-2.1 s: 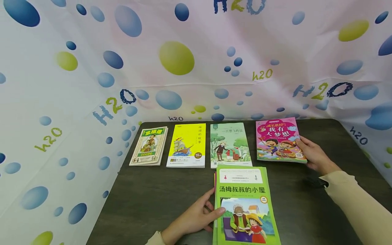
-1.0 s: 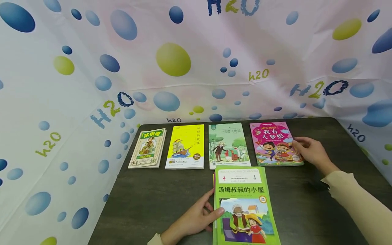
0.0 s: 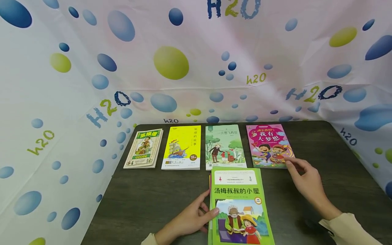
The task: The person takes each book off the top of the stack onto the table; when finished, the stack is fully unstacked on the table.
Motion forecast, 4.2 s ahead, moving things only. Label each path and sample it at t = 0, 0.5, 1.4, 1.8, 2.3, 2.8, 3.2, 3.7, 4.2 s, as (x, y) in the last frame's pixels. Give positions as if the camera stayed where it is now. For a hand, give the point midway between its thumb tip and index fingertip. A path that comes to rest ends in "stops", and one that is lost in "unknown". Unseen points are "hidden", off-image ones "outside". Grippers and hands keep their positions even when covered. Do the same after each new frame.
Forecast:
green Uncle Tom's Cabin book: (240, 207) (240, 207) (240, 206) (240, 206) (245, 206) (251, 207) (251, 207) (260, 199) (281, 177)
right hand: (287, 161) (271, 182) (259, 204) (257, 205) (261, 208) (270, 210) (275, 216) (287, 205) (308, 187)

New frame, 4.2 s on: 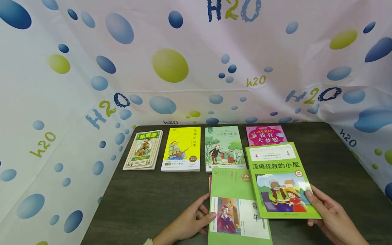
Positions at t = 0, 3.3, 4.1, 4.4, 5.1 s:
green Uncle Tom's Cabin book: (281, 179) hidden (323, 149) stops

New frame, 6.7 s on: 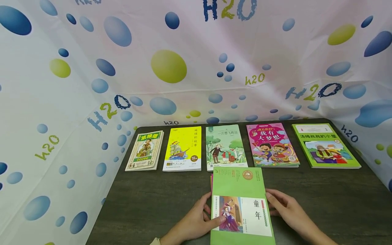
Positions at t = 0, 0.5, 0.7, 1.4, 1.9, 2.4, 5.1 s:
light green Childhood book: (241, 209) (239, 209) (237, 209) (234, 210) (222, 210) (215, 209) hidden
left hand: (218, 206) (218, 207) (217, 209) (210, 215) (200, 213) (195, 210) unknown

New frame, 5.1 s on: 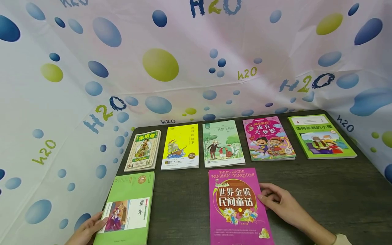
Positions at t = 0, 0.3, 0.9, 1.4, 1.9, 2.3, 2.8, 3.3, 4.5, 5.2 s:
magenta folk tales book: (238, 206) (238, 206) (238, 206) (238, 206) (238, 206) (238, 206) (238, 206) (238, 206) (227, 205) (225, 209)

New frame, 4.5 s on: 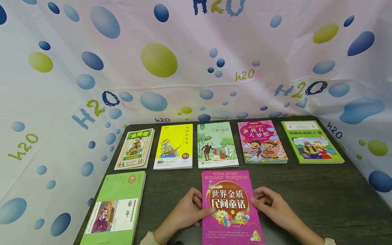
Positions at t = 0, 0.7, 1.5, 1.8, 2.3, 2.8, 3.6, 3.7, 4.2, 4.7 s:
magenta folk tales book: (230, 207) (227, 209) (217, 208) (212, 208) (203, 207) (184, 205) (165, 208) (166, 208) (167, 210) (169, 211)
left hand: (208, 205) (206, 207) (199, 206) (195, 205) (186, 201) (168, 200) (149, 204) (149, 204) (152, 205) (154, 205)

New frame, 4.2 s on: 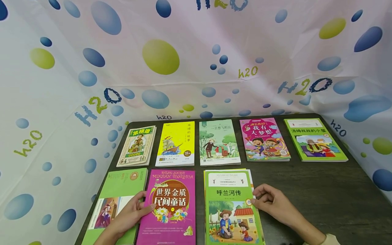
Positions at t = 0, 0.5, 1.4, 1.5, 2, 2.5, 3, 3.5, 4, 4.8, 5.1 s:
green Hulan River book: (232, 207) (232, 207) (232, 207) (232, 207) (232, 207) (232, 207) (232, 207) (232, 207) (232, 207) (242, 207) (246, 206)
left hand: (154, 201) (156, 202) (153, 199) (153, 200) (153, 199) (177, 199) (199, 197) (209, 197) (209, 195) (209, 198) (209, 199)
right hand: (252, 199) (252, 199) (252, 198) (252, 198) (252, 198) (252, 196) (249, 199) (249, 199) (247, 202) (255, 197) (263, 194)

